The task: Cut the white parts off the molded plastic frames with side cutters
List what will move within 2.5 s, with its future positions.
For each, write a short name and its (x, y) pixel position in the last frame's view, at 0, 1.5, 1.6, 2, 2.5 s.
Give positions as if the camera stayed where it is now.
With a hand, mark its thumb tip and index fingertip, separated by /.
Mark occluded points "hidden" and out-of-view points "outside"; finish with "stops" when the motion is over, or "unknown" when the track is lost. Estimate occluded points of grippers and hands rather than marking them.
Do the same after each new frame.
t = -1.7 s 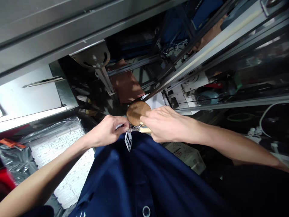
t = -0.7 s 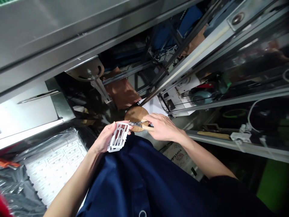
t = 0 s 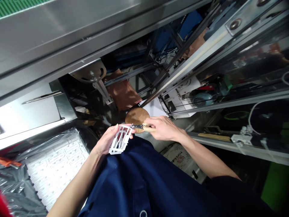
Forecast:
side cutters with tan handles: (144, 127) hidden (147, 98) (142, 94) (141, 95)
white plastic frame: (121, 139) hidden hidden (117, 97) (116, 98)
right hand: (149, 129)/(147, 128) (136, 103)/(138, 99) (137, 102)/(139, 100) (130, 103)/(133, 105) (129, 104)/(132, 104)

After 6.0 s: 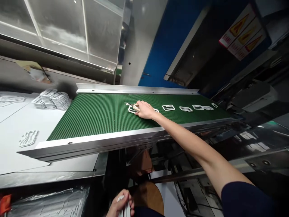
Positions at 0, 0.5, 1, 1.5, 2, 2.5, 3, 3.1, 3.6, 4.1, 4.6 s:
side cutters with tan handles: (134, 107) (164, 162) (184, 198) (181, 200) (180, 199) (179, 198) (176, 195) (175, 195) (174, 198) (174, 198) (176, 200)
stack of white plastic frames: (125, 208) (130, 212) outside outside outside outside outside outside outside outside outside
white plastic frame: (134, 110) (153, 182) outside outside outside outside outside outside outside outside outside
left hand: (131, 191)/(130, 200) (134, 183)/(140, 185) (160, 215)/outside outside outside outside (160, 213)/(159, 216) (161, 213)/outside outside (164, 216)/outside outside
right hand: (136, 113)/(137, 107) (158, 181)/(160, 172) (181, 213)/(179, 209) outside/(176, 213) outside/(175, 211) outside/(174, 210) (173, 216)/(172, 206) outside/(172, 207) outside/(170, 207) outside/(171, 210) outside/(171, 211)

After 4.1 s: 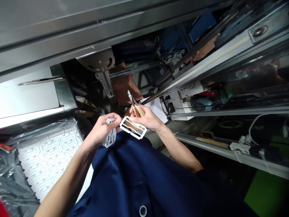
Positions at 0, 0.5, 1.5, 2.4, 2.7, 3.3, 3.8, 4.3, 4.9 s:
side cutters with tan handles: (135, 105) (137, 106) (138, 141) (140, 136) (146, 123) (140, 130) (139, 132) stops
stack of white plastic frames: (110, 133) (108, 134) (105, 144) (108, 152) (107, 151) (107, 150) (108, 152) (110, 150) (111, 150)
white plastic frame: (133, 128) (133, 128) (121, 156) (122, 155) (120, 151) (115, 147) (115, 151) (117, 151) (119, 150)
left hand: (123, 119)/(120, 124) (123, 122)/(122, 123) (120, 139)/(119, 144) (124, 137)/(123, 142) (121, 139)/(126, 135) (112, 133)/(126, 131) (114, 137)/(129, 132) (112, 138)/(130, 132) (115, 138)/(131, 131)
right hand: (130, 120)/(132, 113) (131, 121)/(133, 114) (146, 143)/(140, 137) (153, 136)/(154, 137) (150, 128)/(152, 129) (144, 133)/(141, 129) stops

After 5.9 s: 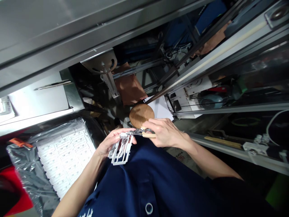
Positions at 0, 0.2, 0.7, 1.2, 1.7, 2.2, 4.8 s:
side cutters with tan handles: (142, 133) (142, 133) (142, 131) (142, 125) (139, 122) (135, 115) (125, 97)
stack of white plastic frames: (114, 149) (114, 150) (114, 150) (113, 148) (112, 147) (116, 149) (103, 114)
white plastic frame: (122, 149) (122, 150) (122, 149) (122, 146) (119, 145) (120, 147) (108, 106)
left hand: (119, 137)/(135, 130) (119, 137)/(135, 130) (118, 137)/(134, 131) (115, 137)/(130, 130) (112, 132)/(126, 127) (117, 131)/(132, 134) (101, 96)/(105, 90)
right hand: (146, 133)/(146, 130) (147, 133)/(147, 131) (148, 133)/(146, 133) (144, 130)/(145, 127) (138, 129)/(140, 126) (131, 128)/(134, 122) (116, 111)/(124, 109)

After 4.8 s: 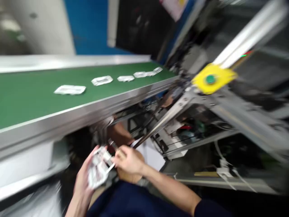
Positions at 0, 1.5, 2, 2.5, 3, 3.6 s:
side cutters with tan handles: (118, 150) (86, 205) (93, 197) (98, 197) (101, 198) (103, 187)
stack of white plastic frames: (98, 171) outside hidden hidden hidden outside
left hand: (99, 153)/(102, 147) outside outside outside outside outside
right hand: (112, 164)/(117, 161) (87, 210)/(86, 204) (92, 207)/(93, 199) (97, 206)/(97, 199) (101, 204)/(99, 200) (103, 195)/(105, 191)

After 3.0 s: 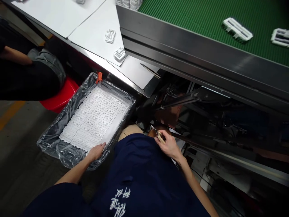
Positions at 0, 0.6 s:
left hand: (104, 151)/(105, 147) (101, 139)/(99, 138)

